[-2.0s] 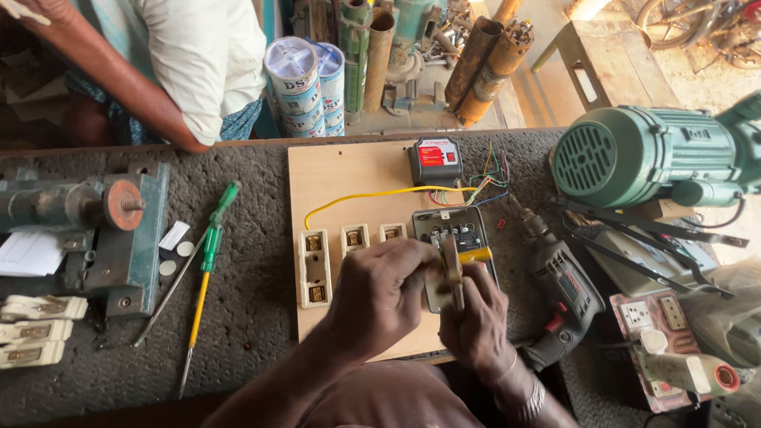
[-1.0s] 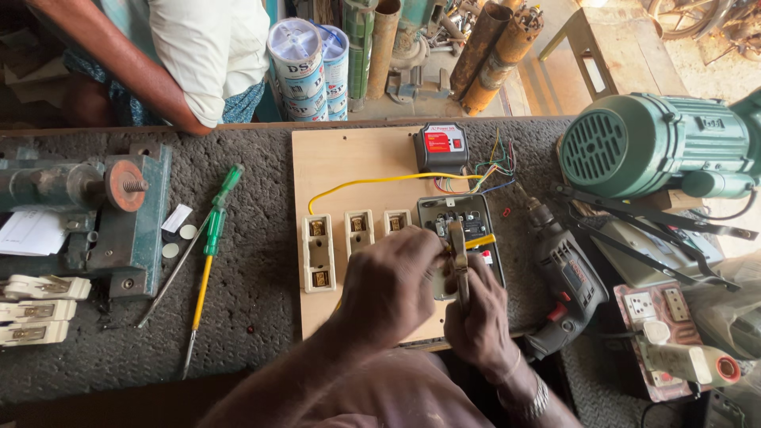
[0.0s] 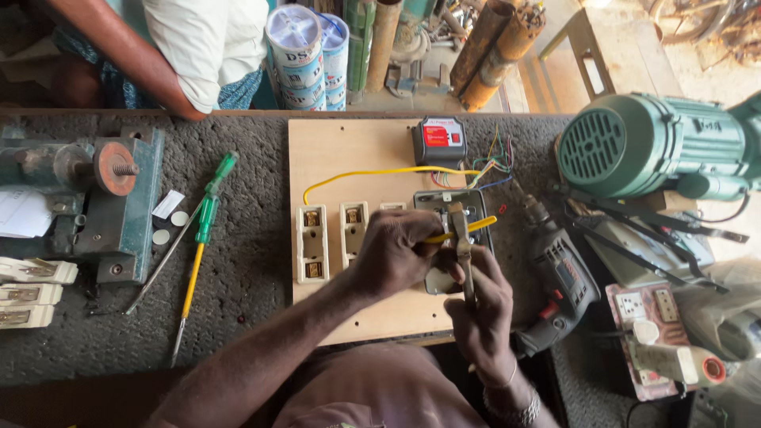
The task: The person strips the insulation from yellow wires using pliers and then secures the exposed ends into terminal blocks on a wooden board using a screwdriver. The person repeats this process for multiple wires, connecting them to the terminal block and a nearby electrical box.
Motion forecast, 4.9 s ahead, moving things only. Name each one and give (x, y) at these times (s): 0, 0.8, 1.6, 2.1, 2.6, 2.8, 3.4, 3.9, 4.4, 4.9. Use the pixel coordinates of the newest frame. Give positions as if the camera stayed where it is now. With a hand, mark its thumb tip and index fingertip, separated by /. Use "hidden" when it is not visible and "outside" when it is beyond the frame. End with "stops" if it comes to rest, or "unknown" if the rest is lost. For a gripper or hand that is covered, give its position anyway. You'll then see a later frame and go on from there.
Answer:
pliers with pink handle: (464, 252) (471, 277) (445, 273) (447, 280) (451, 282) (465, 291) (477, 388) (667, 369) (566, 295) (551, 276)
long yellow wire: (442, 238) (465, 272) (327, 287) (327, 286) (325, 296) (405, 314) (453, 381) (269, 261) (277, 247) (322, 224)
left hand: (448, 240)/(444, 249) (453, 286)/(444, 280) (428, 287)/(413, 285) (425, 292)/(409, 294) (426, 304)/(418, 297) (413, 339)/(378, 333) (371, 391)/(356, 396) (176, 199)/(193, 253) (261, 178)/(269, 197) (339, 132)/(345, 138)
right hand: (456, 303)/(446, 268) (463, 289)/(453, 242) (443, 293)/(433, 264) (457, 295)/(434, 273) (459, 287)/(442, 265) (472, 296)/(446, 290) (513, 405)/(498, 411) (588, 307)/(568, 288) (538, 321)/(539, 292) (556, 368)/(508, 319)

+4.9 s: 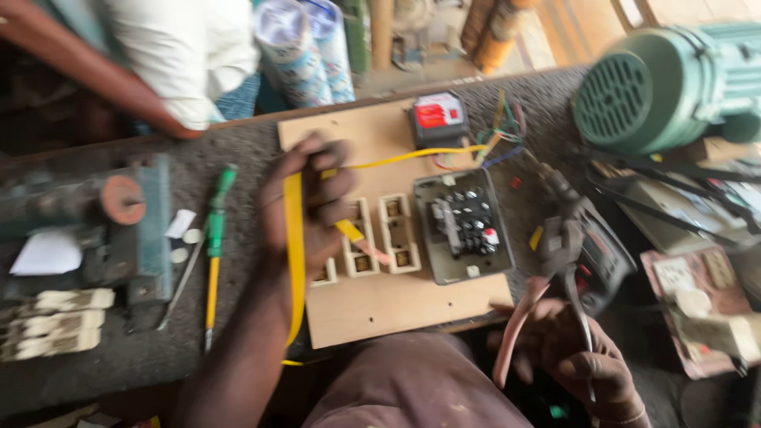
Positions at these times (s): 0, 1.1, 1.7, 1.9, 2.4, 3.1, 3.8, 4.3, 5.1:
pliers with pink handle: (559, 267) (433, 297) (424, 296) (429, 292) (427, 297) (442, 275) (429, 282) (423, 290) (440, 264)
long yellow wire: (295, 244) (324, 239) (315, 231) (318, 237) (316, 231) (316, 225) (320, 231) (310, 218) (322, 210)
left hand: (299, 147)/(306, 153) (346, 129)/(348, 141) (323, 115)/(325, 127) (327, 116)/(327, 128) (324, 114)/(327, 127) (320, 95)/(324, 111) (328, 104)/(327, 121) (308, 93)/(306, 107) (318, 81)/(320, 98)
right hand: (568, 370)/(515, 317) (490, 361)/(468, 345) (491, 362)/(456, 352) (485, 358)/(453, 342) (494, 370)/(457, 367) (472, 355)/(448, 301) (478, 349)/(446, 327) (490, 366)/(437, 341) (473, 345)/(451, 305)

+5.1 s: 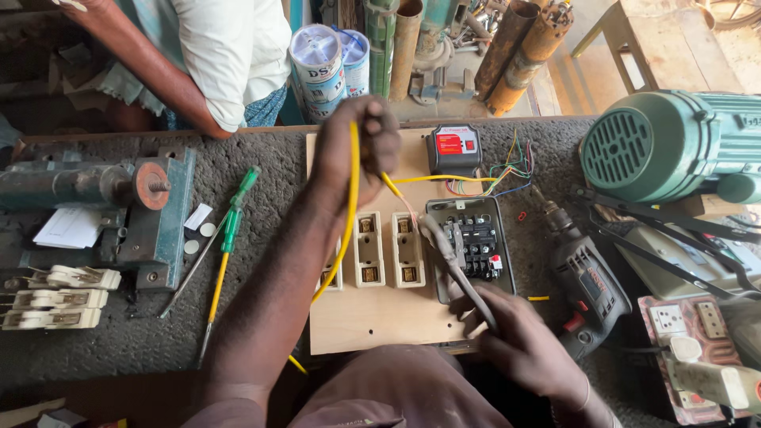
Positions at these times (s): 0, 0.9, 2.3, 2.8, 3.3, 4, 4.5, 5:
pliers with pink handle: (455, 271) (449, 263) (450, 281) (442, 283) (451, 281) (453, 280) (433, 273) (439, 269)
left hand: (365, 92)/(365, 107) (356, 83)/(355, 97) (356, 85)/(353, 100) (356, 79)/(352, 96) (353, 85)/(350, 102) (359, 91)/(357, 108) (366, 92)/(363, 104) (342, 90)/(340, 106)
right hand: (481, 350)/(463, 311) (477, 346)/(465, 307) (503, 357)/(465, 338) (457, 364)/(437, 338) (506, 362)/(462, 339) (504, 355)/(481, 335) (464, 356)/(455, 327) (494, 343)/(454, 316)

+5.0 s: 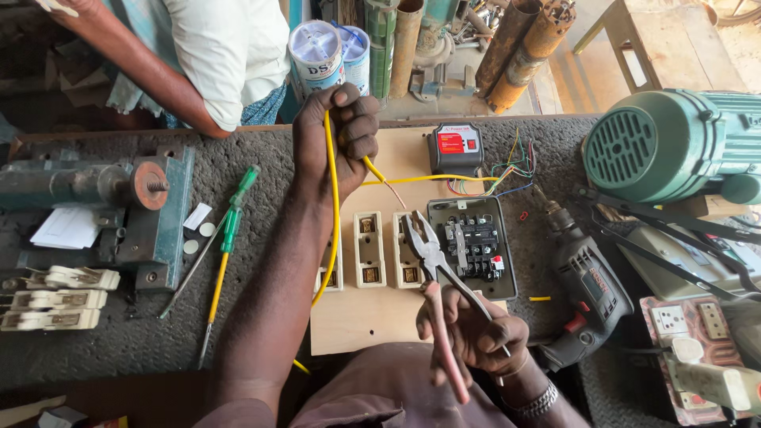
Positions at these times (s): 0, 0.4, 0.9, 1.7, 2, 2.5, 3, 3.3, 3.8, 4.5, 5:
pliers with pink handle: (436, 269) (438, 268) (469, 242) (520, 232) (515, 220) stops
long yellow wire: (335, 208) (338, 209) (344, 209) (343, 241) (368, 257) (364, 263) (407, 297) (423, 280) (422, 270) (424, 266) (436, 257)
left hand: (338, 88)/(336, 105) (347, 92)/(344, 108) (365, 113)/(362, 119) (327, 175)/(359, 194) (358, 194)/(398, 206) (358, 227)/(395, 229) (383, 324)/(398, 281) (419, 289)/(426, 241) (428, 278)/(435, 259) (426, 272)/(432, 258) (436, 264)/(443, 245)
right hand: (492, 342)/(452, 314) (481, 330)/(462, 310) (505, 280)/(486, 243) (519, 260)/(530, 238) (442, 266)/(439, 248) (452, 263)/(453, 251) (463, 258)/(468, 246) (445, 273)/(449, 261) (452, 263)/(452, 252) (454, 260)/(453, 250) (461, 248)/(468, 249)

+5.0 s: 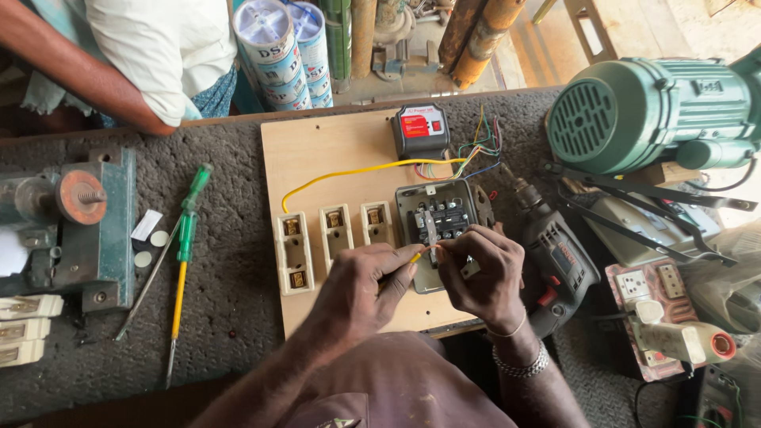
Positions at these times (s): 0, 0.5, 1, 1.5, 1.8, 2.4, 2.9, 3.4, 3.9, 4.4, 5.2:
long yellow wire: (414, 259) (435, 255) (443, 266) (457, 275) (454, 267) (454, 270) (448, 254) (498, 236) (608, 261) (488, 175) (642, 124)
left hand: (414, 268)/(421, 246) (436, 267)/(444, 241) (438, 273)/(432, 275) (460, 287)/(457, 294) (457, 278)/(459, 274) (455, 279)/(448, 292) (448, 264)/(446, 266) (402, 38)/(419, 44) (439, 261)/(456, 239) (357, 229)/(360, 218) (371, 231)/(375, 223)
right hand: (440, 247)/(448, 248) (457, 241)/(457, 242) (489, 261)/(448, 254) (483, 259)/(468, 259) (486, 258)/(462, 252) (482, 266)/(457, 261) (468, 246)/(443, 235) (478, 310)/(477, 277) (639, 207)/(626, 163) (534, 169)/(501, 146) (428, 163)/(423, 148)

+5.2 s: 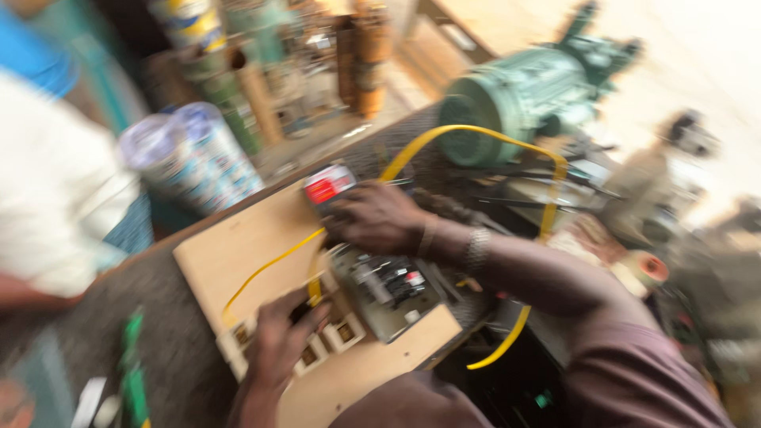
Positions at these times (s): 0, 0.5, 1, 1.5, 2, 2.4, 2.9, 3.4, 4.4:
long yellow wire: (499, 137) (482, 133) (469, 143) (459, 152) (388, 155) (393, 159) (401, 160) (404, 170) (386, 175)
right hand: (344, 236)/(335, 224) (350, 260)/(335, 245) (349, 234)/(343, 225) (358, 247)/(350, 243) (269, 270)/(275, 266) (271, 269)/(283, 259) (284, 267)/(293, 255) (289, 270)/(296, 257) (176, 361)/(154, 373)

